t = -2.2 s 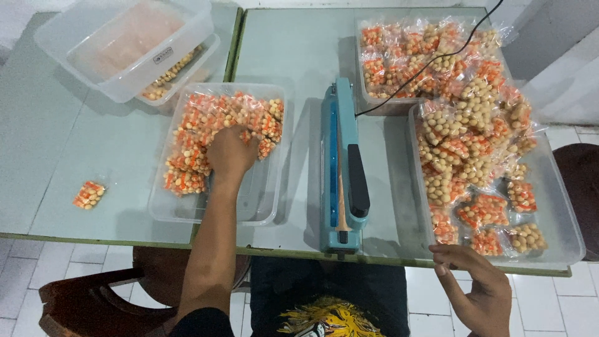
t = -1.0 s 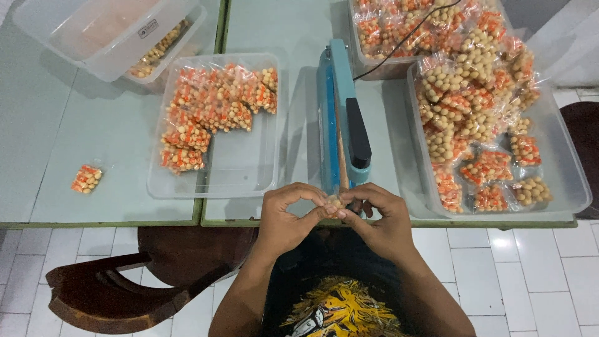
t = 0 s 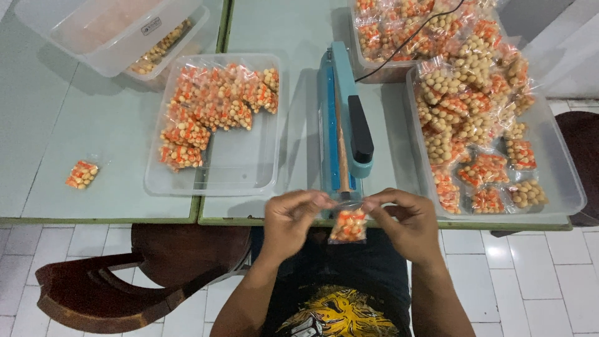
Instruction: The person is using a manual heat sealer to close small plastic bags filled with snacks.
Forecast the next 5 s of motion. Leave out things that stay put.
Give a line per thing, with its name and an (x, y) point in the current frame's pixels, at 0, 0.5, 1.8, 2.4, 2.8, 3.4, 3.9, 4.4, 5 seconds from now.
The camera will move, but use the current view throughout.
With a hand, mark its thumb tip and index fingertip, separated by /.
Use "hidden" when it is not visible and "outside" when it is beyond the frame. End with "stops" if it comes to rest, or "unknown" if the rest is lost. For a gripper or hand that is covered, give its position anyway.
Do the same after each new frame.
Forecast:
small clear snack bag with orange print: (349, 224) (344, 221) (323, 210) (324, 174) stops
blue heat sealer lever with black handle: (354, 114) (354, 114) (354, 114) (354, 114) (354, 114) (350, 130) (347, 136) stops
left hand: (325, 200)/(329, 199) (339, 213)/(341, 208) (311, 213)/(313, 196) (310, 166)/(310, 161) (314, 165)/(310, 161) stops
right hand: (366, 206)/(363, 200) (360, 216)/(361, 209) (345, 200)/(345, 195) (379, 172)/(378, 172) (394, 176)/(394, 157) (370, 194)/(353, 182) (364, 201)/(351, 198) (360, 204)/(350, 200) (361, 205)/(350, 201)

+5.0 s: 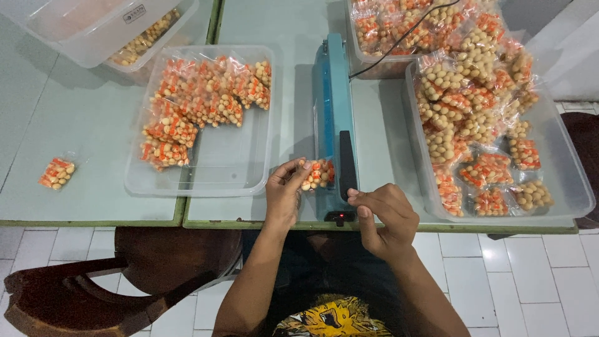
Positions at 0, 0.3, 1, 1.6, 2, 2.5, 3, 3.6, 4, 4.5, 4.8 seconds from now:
small clear snack bag with orange print: (318, 174) (318, 174) (318, 173) (319, 175) (322, 192) (327, 231) (334, 234) (340, 235) (334, 246) (318, 200) (322, 178)
blue heat sealer lever with black handle: (343, 130) (343, 131) (348, 109) stops
left hand: (310, 164)/(305, 160) (309, 165)/(305, 161) (308, 163)/(307, 161) (311, 171)/(303, 162) (314, 198)/(299, 183) (322, 216)/(324, 214) (327, 219)/(327, 215) (331, 222)/(335, 217) (307, 227)/(325, 228) (300, 189)/(304, 190) (309, 165)/(310, 168)
right hand: (358, 205)/(347, 201) (360, 204)/(346, 201) (399, 161)/(376, 147) (349, 185)/(350, 175) (353, 188)/(346, 186) (343, 222)/(339, 214) (347, 220)/(346, 219) (351, 221)/(348, 218) (349, 240)/(343, 236) (380, 188)/(377, 179) (403, 166)/(402, 152)

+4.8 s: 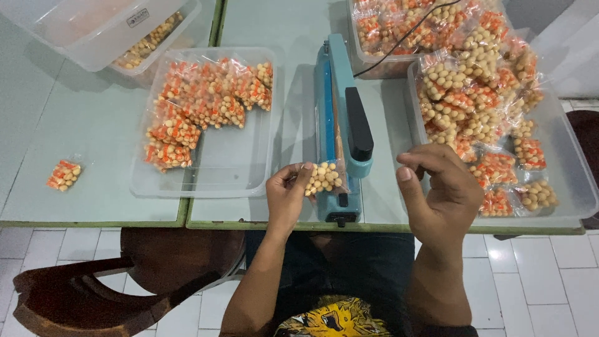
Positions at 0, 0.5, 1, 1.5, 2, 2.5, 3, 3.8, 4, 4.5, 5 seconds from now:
small clear snack bag with orange print: (324, 178) (323, 176) (321, 175) (320, 174) (321, 174) (321, 174) (321, 175) (325, 185) (324, 203) (321, 241) (330, 237)
blue heat sealer lever with black handle: (351, 108) (351, 112) (345, 126) (345, 130) (344, 130) (343, 129) (350, 103) (350, 109) stops
left hand: (310, 165)/(312, 169) (309, 161)/(310, 165) (308, 159)/(310, 163) (310, 159)/(311, 163) (310, 160)/(311, 163) (310, 160)/(311, 163) (314, 162)/(313, 164) (318, 173)/(315, 171) (316, 202)/(308, 192) (325, 217)/(331, 211) (327, 217)/(324, 212)
right hand: (404, 166)/(402, 152) (374, 164)/(357, 151) (370, 194)/(350, 191) (374, 199)/(347, 196) (374, 200)/(348, 197) (374, 198)/(347, 196) (384, 178)/(373, 154) (351, 184)/(349, 191) (353, 205)/(348, 192) (336, 223)/(331, 219) (349, 220)/(348, 216)

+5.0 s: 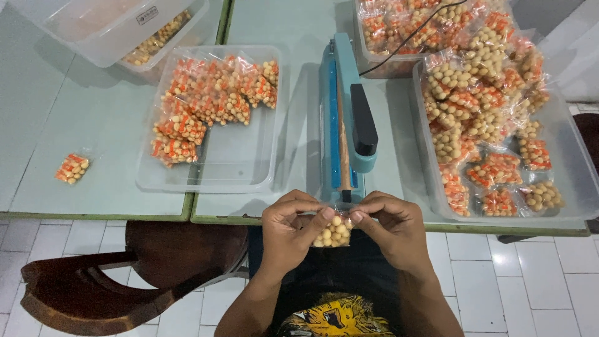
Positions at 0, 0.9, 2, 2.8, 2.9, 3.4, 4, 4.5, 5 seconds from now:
small clear snack bag with orange print: (333, 230) (350, 235) (505, 193) (524, 192) stops
small clear snack bag with orange print: (238, 109) (238, 109) (238, 109) (242, 113) (263, 123) (350, 254) (350, 226) (350, 219) (348, 229)
left hand: (330, 211)/(327, 207) (339, 219)/(343, 219) (245, 142)/(235, 138) (235, 105)/(246, 110) (249, 121)/(254, 118) (348, 241)/(355, 238) (341, 208)/(349, 209) (336, 202)/(343, 198) (341, 212)/(345, 208)
right hand: (352, 216)/(351, 211) (366, 219)/(366, 217) (542, 188)/(557, 186) (498, 189)/(498, 191) (459, 191)/(463, 189) (361, 232)/(346, 222) (367, 218)/(364, 212) (373, 211)/(367, 205) (362, 217)/(360, 209)

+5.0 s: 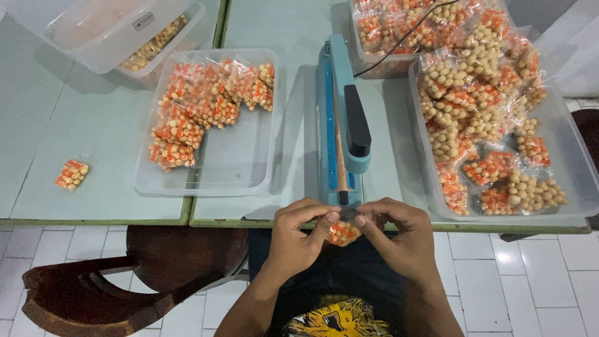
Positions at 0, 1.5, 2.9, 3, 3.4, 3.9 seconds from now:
small clear snack bag with orange print: (343, 230) (321, 174) (333, 221) stops
left hand: (336, 214)/(340, 210) (308, 167)/(311, 164) (337, 225)/(334, 203) (344, 229)/(339, 206) (331, 210)/(328, 208) (324, 213)/(317, 214)
right hand: (357, 219)/(355, 210) (356, 174)/(356, 178) (346, 207)/(346, 198) (344, 208)/(349, 198) (343, 216)/(346, 209) (352, 211)/(354, 192)

